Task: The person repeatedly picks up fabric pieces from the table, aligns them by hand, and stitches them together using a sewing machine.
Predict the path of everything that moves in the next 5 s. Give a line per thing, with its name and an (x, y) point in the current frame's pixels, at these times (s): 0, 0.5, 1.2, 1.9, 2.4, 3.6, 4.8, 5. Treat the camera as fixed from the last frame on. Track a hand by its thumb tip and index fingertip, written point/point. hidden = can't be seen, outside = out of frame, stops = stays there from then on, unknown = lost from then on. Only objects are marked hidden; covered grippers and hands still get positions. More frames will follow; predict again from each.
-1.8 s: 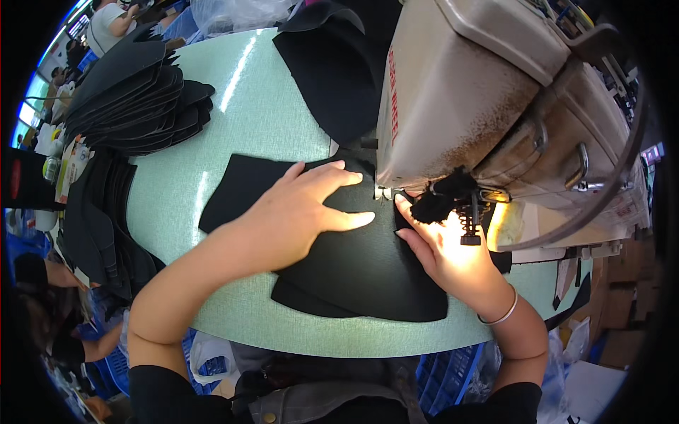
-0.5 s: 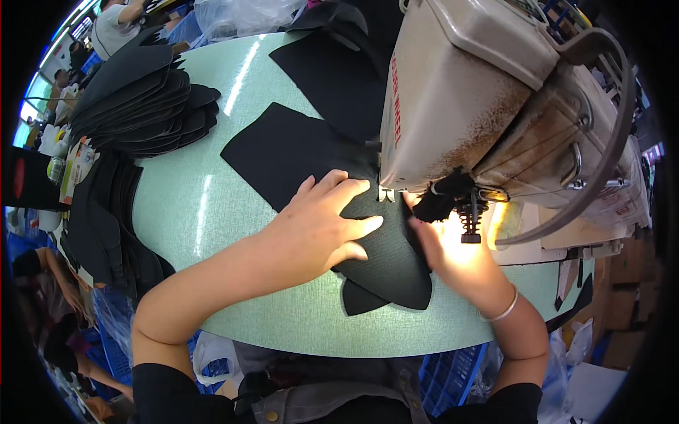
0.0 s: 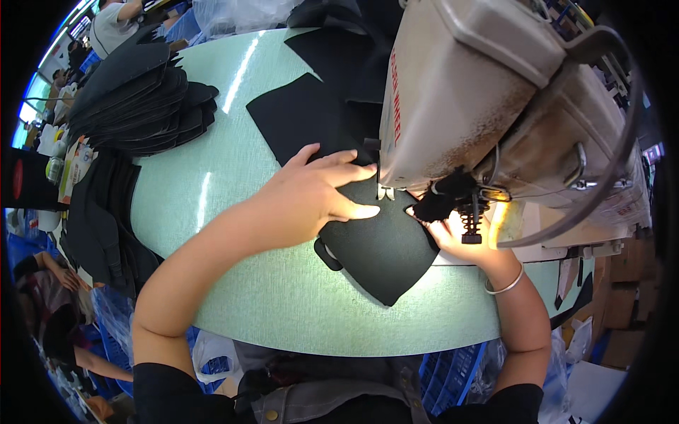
joined pair of black fabric panels: (350, 182) (352, 167) (350, 152) (344, 126) (341, 105) (340, 88) hidden hidden
left hand: (334, 224)/(367, 215) (344, 236)/(368, 215) (350, 254)/(372, 219) (340, 235)/(366, 232) (340, 213)/(362, 209) (347, 210)/(366, 191) (107, 255)/(97, 218) (84, 220)/(80, 199)
right hand: (430, 226)/(431, 218) (424, 230)/(426, 221) (404, 244)/(397, 201) (418, 235)/(403, 222) (434, 217)/(415, 206) (428, 213)/(429, 215) (516, 346)/(533, 335) (520, 336)/(532, 327)

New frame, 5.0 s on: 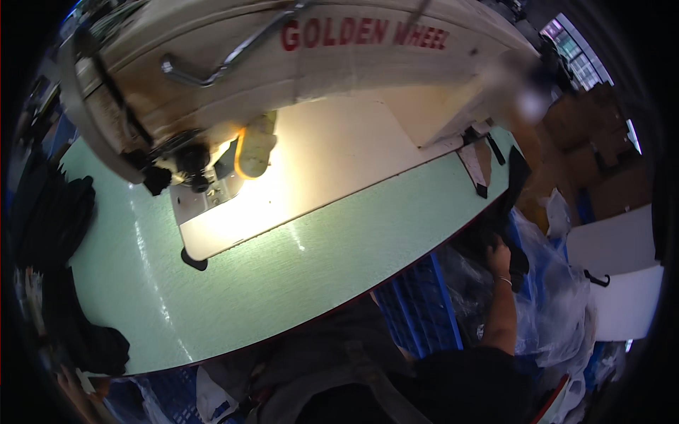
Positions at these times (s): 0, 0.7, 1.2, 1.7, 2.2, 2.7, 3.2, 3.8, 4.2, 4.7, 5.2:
black boot-shaped fabric panel: (72, 329) (69, 346) (70, 334) (73, 346) (151, 282) (154, 284) (145, 275) (134, 286) (129, 278) (187, 290) (209, 286)
black boot-shaped fabric panel: hidden hidden hidden hidden (370, 219) (388, 204) (380, 204) (407, 235) (423, 221) (311, 259) (297, 260)
small stack of black fabric panels: (499, 238) hidden hidden hidden (383, 257) (403, 237) (400, 234) (384, 193) stops
left hand: (63, 337)/(52, 321) (78, 360)/(68, 339) (72, 349)/(56, 331) (94, 339)/(58, 309) (184, 323)/(179, 276) (179, 316)/(175, 280) (167, 303)/(173, 275) (172, 318)/(182, 285) (149, 305)/(167, 286) (230, 340)/(217, 275) (252, 276)/(225, 221)
right hand: (486, 247)/(494, 233) (480, 239)/(498, 225) (484, 240)/(498, 229) (538, 119)/(546, 118) (396, 265)/(376, 241) (373, 277)/(389, 213) (392, 202)/(417, 156) (426, 226)/(425, 146) (456, 160)/(453, 109) (274, 222)/(247, 202) (282, 224)/(247, 203)

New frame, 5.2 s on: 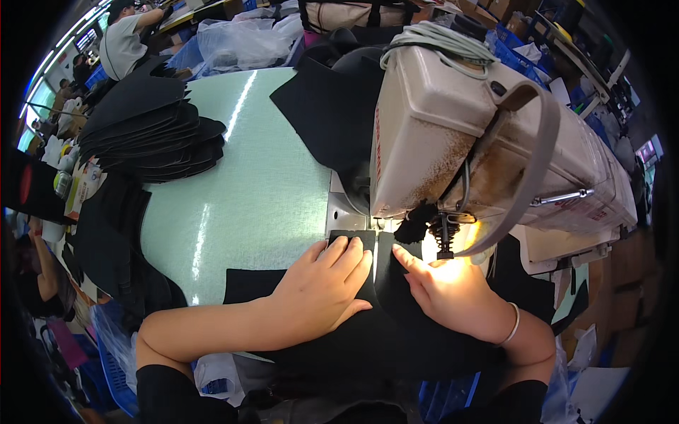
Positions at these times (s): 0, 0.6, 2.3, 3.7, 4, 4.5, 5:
black boot-shaped fabric panel: (313, 297) (317, 296) (320, 274) (326, 230) (326, 223) (332, 206) (340, 200)
black boot-shaped fabric panel: (414, 313) (415, 310) (423, 294) (402, 257) (403, 251) (404, 254) (396, 252)
left hand: (366, 309)/(369, 253) (368, 309)/(370, 249) (342, 274)/(370, 254) (336, 257)/(364, 250) (350, 262)/(369, 244) (346, 261)/(366, 241) (331, 248)/(359, 238)
right hand: (413, 277)/(396, 247) (417, 279)/(397, 252) (414, 276)/(392, 246) (403, 257)/(390, 232) (407, 254)/(413, 238) (422, 254)/(417, 234) (423, 248)/(423, 244)

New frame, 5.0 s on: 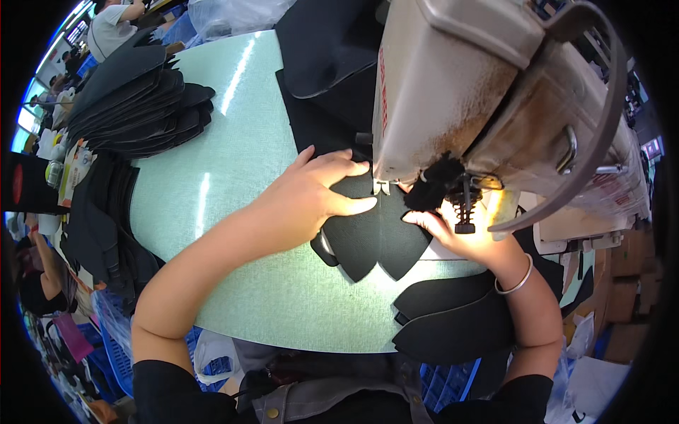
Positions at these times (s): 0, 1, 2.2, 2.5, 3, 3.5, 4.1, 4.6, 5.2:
black boot-shaped fabric panel: (339, 164) (343, 135) (342, 101) (341, 98) (335, 89) stops
black boot-shaped fabric panel: (401, 223) (397, 204) (368, 117) (367, 114) hidden hidden hidden hidden hidden
black boot-shaped fabric panel: hidden hidden (95, 231) (95, 231) (102, 239) (109, 235) (188, 240) (303, 270) (311, 263)
black boot-shaped fabric panel: (477, 325) (477, 325) (477, 325) (477, 325) (498, 305) (496, 306) (436, 301) (419, 286) (421, 284)
left hand: (330, 217)/(361, 206) (334, 226)/(360, 222) (349, 203)/(365, 187) (348, 210)/(366, 182) (123, 291)/(99, 231) (96, 261)/(93, 231) (210, 283)/(227, 256) (356, 298)/(361, 220) (372, 295)/(368, 230)
right hand: (431, 219)/(431, 215) (422, 231)/(392, 210) (429, 218)/(436, 220) (434, 216)/(421, 208) (532, 287)/(551, 243) (522, 284)/(542, 256) (466, 263)/(472, 203) (415, 245)/(396, 211) (420, 239)/(398, 207)

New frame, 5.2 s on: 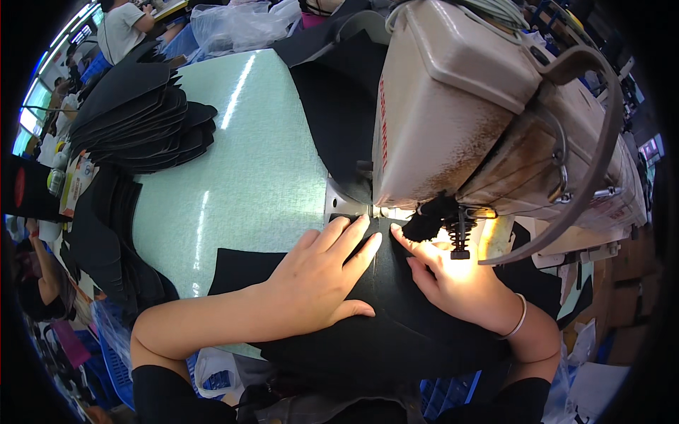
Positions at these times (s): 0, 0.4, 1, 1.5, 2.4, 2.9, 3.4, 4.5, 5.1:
black boot-shaped fabric panel: (313, 284) (314, 279) (318, 275) (323, 263) (320, 231) (328, 215) (330, 204) (336, 177) (337, 140)
black boot-shaped fabric panel: (419, 302) (425, 297) (427, 296) (427, 285) (416, 261) (411, 249) (405, 249) (395, 238) (395, 222)
left hand: (372, 313)/(368, 251) (371, 300)/(374, 228) (358, 290)/(371, 231) (348, 262)/(374, 240) (323, 234)/(363, 235) (320, 238)/(363, 238) (333, 247)/(365, 241) (352, 277)/(364, 246) (335, 253)/(361, 247)
right hand: (418, 259)/(397, 229) (423, 260)/(425, 247) (425, 241)/(437, 242) (415, 266)/(395, 230) (426, 246)/(431, 242) (426, 241)/(431, 238) (413, 250)/(421, 240) (410, 262)/(390, 241) (417, 249)/(401, 237)

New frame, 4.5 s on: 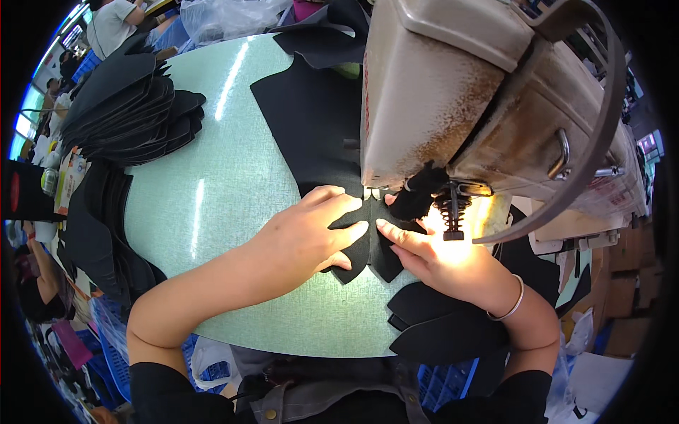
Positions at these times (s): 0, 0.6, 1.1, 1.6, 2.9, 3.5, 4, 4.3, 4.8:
black boot-shaped fabric panel: (324, 159) (323, 121) (322, 109) (324, 96) (318, 94) stops
black boot-shaped fabric panel: (388, 223) (388, 206) (384, 198) (356, 111) hidden hidden hidden hidden hidden
black boot-shaped fabric panel: (90, 233) (90, 233) (90, 233) (90, 233) (96, 248) (111, 239) (123, 239) (266, 293) (297, 269)
black boot-shaped fabric panel: (472, 332) (472, 332) (472, 332) (472, 332) (496, 303) (490, 304) (499, 312) (418, 300) (413, 286)
left hand: (344, 263)/(356, 231) (326, 239)/(353, 232) (328, 213)/(349, 209) (336, 208)/(352, 194) (116, 274)/(100, 239) (97, 242)/(92, 226) (167, 276)/(158, 225) (378, 352)/(373, 295) (355, 299)/(360, 230)
right hand: (404, 247)/(383, 225) (411, 233)/(394, 221) (422, 228)/(425, 226) (425, 216)/(437, 228) (526, 295)/(548, 247) (520, 294)/(539, 251) (534, 282)/(546, 225) (421, 251)/(399, 218) (401, 248)/(383, 214)

